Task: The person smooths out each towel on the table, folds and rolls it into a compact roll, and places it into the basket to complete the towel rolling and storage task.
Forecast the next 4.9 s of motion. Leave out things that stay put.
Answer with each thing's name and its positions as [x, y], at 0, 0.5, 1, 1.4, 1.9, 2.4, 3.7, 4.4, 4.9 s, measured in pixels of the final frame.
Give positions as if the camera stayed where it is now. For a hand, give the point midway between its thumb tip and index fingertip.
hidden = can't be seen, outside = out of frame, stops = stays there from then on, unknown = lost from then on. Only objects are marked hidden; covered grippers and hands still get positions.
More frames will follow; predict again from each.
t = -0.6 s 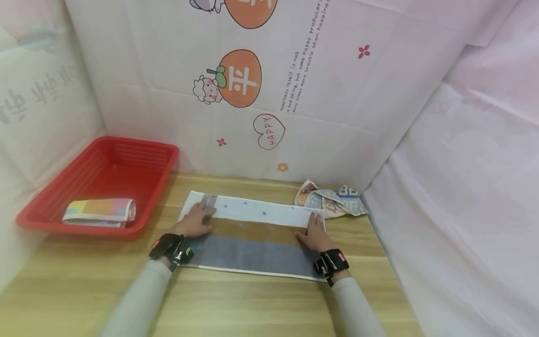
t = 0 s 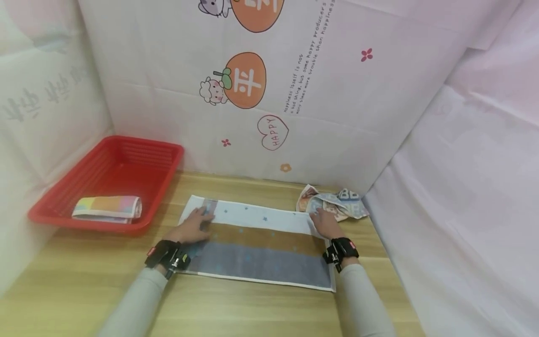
blue towel with striped reverse side: [256, 242] [256, 241] [253, 240] [250, 241] [249, 240] [249, 237] [252, 224] [247, 224] [249, 228]
RABBIT lettered towel: [334, 203] [347, 202] stops
left hand: [217, 226] [216, 226] [214, 227] [206, 242] [188, 271] [187, 249] [192, 200] [219, 221] [220, 226]
right hand: [320, 211] [333, 213] [299, 230] [293, 245] [304, 272] [317, 262] [319, 212] [323, 233] [326, 230]

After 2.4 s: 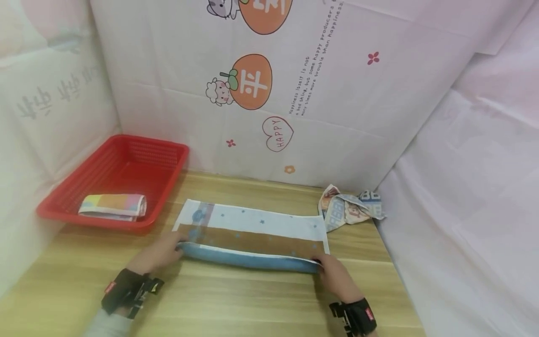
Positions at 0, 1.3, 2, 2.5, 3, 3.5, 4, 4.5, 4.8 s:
blue towel with striped reverse side: [253, 238] [255, 225] [251, 225] [253, 229] [265, 233] [279, 238] [268, 237] [261, 232] [260, 232]
left hand: [191, 248] [196, 200] [223, 221] [224, 226] [237, 229] [257, 234] [273, 217] [267, 231] [261, 218]
right hand: [320, 264] [323, 214] [326, 235] [329, 232] [342, 226] [334, 210] [287, 212] [258, 237] [271, 229]

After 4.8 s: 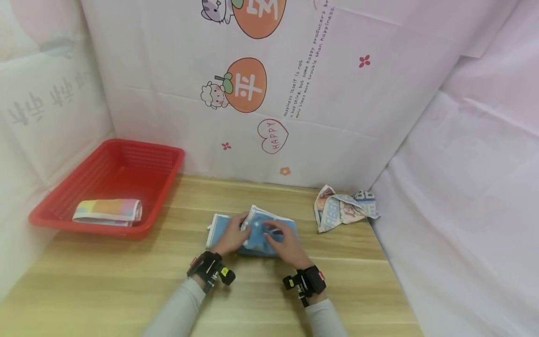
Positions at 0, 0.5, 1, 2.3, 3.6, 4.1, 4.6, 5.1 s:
blue towel with striped reverse side: [257, 233] [249, 229] [247, 234] [253, 230] [252, 222] [252, 221] [247, 223] [251, 228]
left hand: [257, 219] [234, 209] [224, 221] [254, 228] [250, 242] [246, 245] [248, 230] [251, 236]
right hand: [268, 230] [277, 232] [274, 239] [255, 262] [258, 249] [253, 247] [256, 244] [258, 234]

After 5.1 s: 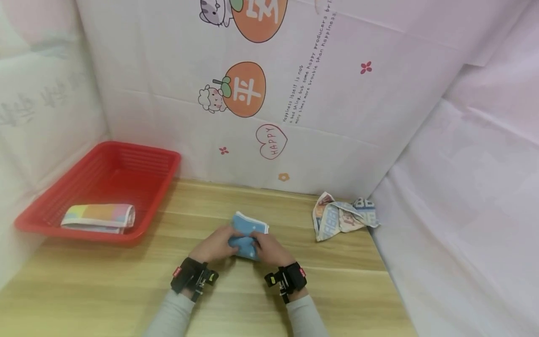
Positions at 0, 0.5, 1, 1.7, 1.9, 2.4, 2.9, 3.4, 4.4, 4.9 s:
blue towel with striped reverse side: [247, 235] [243, 240] [244, 245] [242, 248] [241, 246] [244, 251] [215, 208] [133, 170] [123, 193] [123, 199]
left hand: [247, 243] [246, 242] [246, 250] [243, 253] [244, 252] [247, 249] [212, 207] [144, 173] [134, 195] [141, 188]
right hand: [254, 241] [251, 248] [250, 239] [244, 250] [248, 248] [243, 250] [223, 214] [153, 208] [147, 215] [151, 215]

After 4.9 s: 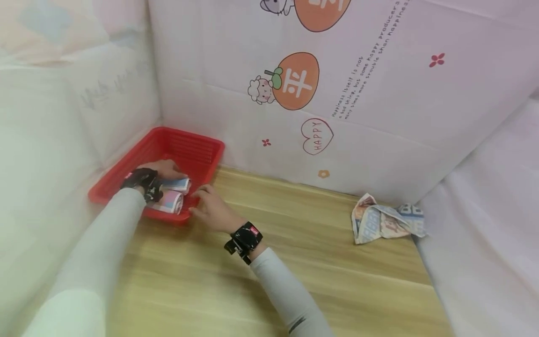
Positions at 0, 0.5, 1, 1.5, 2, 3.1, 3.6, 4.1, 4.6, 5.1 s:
RABBIT lettered towel: [387, 220] [387, 220] [390, 219] [373, 229] [336, 224] [293, 231] [293, 233] [302, 228] [315, 208] [298, 246]
left hand: [189, 174] [258, 179] [297, 205] [317, 223] [322, 225] [254, 178] [247, 179] [248, 168] [248, 193] [246, 229]
right hand: [199, 202] [306, 207] [361, 231] [343, 233] [325, 220] [333, 230] [350, 234] [375, 214] [392, 231] [361, 264]

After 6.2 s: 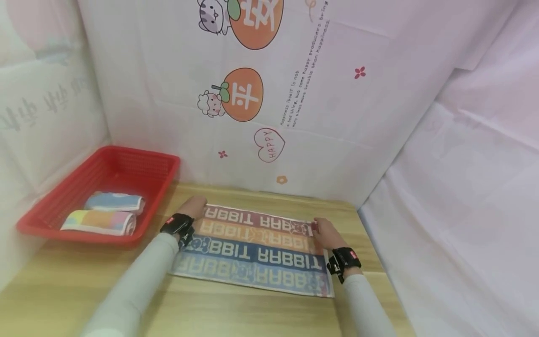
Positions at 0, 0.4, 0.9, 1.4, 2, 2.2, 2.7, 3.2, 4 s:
RABBIT lettered towel: [256, 248] [253, 249] [250, 252] [251, 245] [251, 242] [249, 250] [250, 254] [253, 252] [262, 239]
left hand: [209, 211] [208, 210] [204, 210] [203, 197] [198, 208] [190, 223] [180, 252] [200, 249] [217, 236]
right hand: [317, 226] [311, 224] [313, 227] [319, 220] [324, 233] [325, 247] [323, 276] [310, 269] [323, 250]

